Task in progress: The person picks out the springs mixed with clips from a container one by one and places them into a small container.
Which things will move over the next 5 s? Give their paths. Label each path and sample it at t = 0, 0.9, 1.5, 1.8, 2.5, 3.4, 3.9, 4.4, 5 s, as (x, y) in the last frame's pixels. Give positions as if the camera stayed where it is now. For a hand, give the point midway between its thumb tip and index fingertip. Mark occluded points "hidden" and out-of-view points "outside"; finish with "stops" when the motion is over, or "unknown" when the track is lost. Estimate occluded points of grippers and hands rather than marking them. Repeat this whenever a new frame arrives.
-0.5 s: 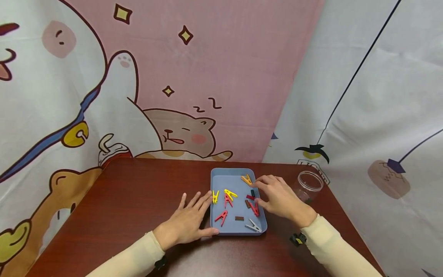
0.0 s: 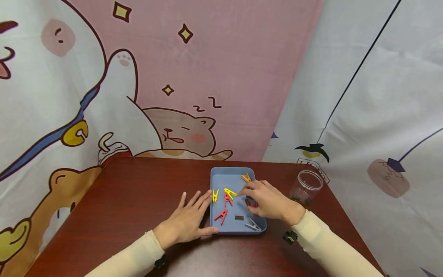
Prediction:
flat brown toy brick: (239, 218) (239, 218) (239, 216) (238, 215) (239, 209) (246, 201) (253, 194) (269, 182) (290, 171)
right hand: (248, 204) (244, 220) (243, 219) (243, 218) (244, 211) (252, 204) (260, 198) (274, 185) (295, 174)

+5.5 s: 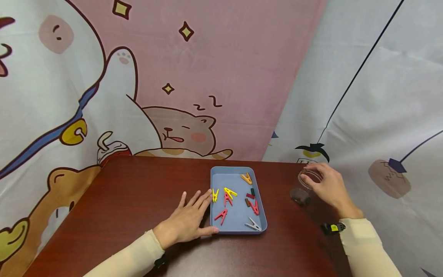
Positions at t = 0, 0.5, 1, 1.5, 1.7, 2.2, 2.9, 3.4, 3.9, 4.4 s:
right hand: (309, 175) (310, 176) (310, 175) (309, 175) (306, 175) (289, 176) (266, 182) (259, 186) (256, 191) (256, 195)

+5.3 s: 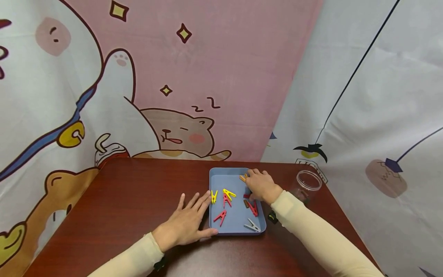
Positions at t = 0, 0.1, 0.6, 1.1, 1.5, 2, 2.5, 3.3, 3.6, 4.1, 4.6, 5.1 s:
dark green toy brick: (251, 192) (250, 192) (250, 191) (250, 189) (253, 185) (261, 178) (280, 170) (303, 168) (303, 171) hidden hidden hidden
right hand: (255, 195) (254, 195) (255, 198) (257, 191) (259, 187) (267, 178) (285, 172) (307, 169) (308, 173) (308, 177) (307, 176) (303, 174)

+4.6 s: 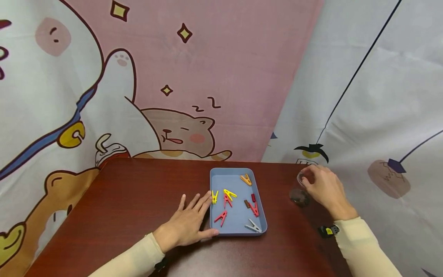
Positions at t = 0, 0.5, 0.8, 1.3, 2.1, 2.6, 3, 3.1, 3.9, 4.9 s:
right hand: (309, 177) (305, 174) (297, 175) (281, 180) (258, 193) (256, 198) (257, 201) (257, 201) (257, 200) (257, 193)

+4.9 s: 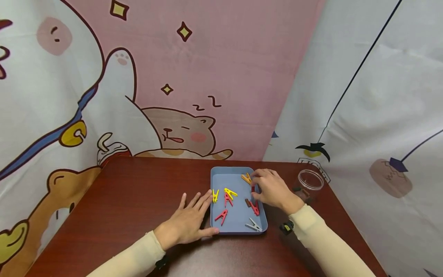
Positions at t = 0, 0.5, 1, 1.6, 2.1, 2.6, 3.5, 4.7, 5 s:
dark red toy brick: (253, 189) (257, 185) (265, 181) (281, 175) (293, 173) (305, 172) (308, 176) (294, 192) (294, 192)
right hand: (257, 192) (261, 188) (269, 183) (285, 178) (297, 175) (309, 174) (313, 177) (310, 175) (304, 174)

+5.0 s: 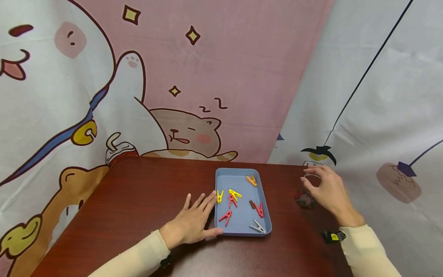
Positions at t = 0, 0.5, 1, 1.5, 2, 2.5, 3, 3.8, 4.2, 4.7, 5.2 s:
small brown toy brick: (252, 205) (252, 205) (252, 205) (252, 205) (252, 205) (252, 203) (252, 203) (251, 193) (260, 187) (276, 182) (293, 175)
right hand: (309, 176) (294, 179) (276, 184) (264, 192) (256, 201) (256, 206) (257, 207) (256, 196) (265, 190) (281, 185) (299, 179)

